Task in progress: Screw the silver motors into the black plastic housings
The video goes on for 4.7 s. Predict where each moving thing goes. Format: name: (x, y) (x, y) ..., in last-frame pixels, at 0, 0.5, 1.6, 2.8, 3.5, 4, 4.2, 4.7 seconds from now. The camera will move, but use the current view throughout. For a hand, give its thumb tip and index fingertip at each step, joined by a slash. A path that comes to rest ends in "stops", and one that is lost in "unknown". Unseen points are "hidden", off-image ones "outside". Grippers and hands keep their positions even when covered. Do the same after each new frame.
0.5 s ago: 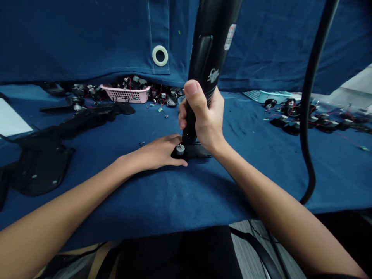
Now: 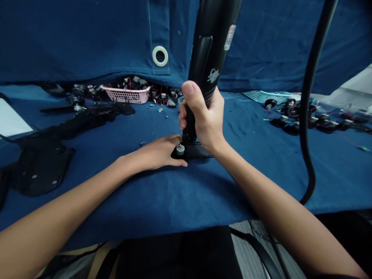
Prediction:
right hand: (183, 82)/(184, 96) (185, 83)/(185, 96) (185, 87)/(192, 92) (181, 90)/(182, 91) (180, 91)/(175, 92) (174, 95)/(173, 94) (183, 88)/(182, 88) (179, 90)/(180, 89)

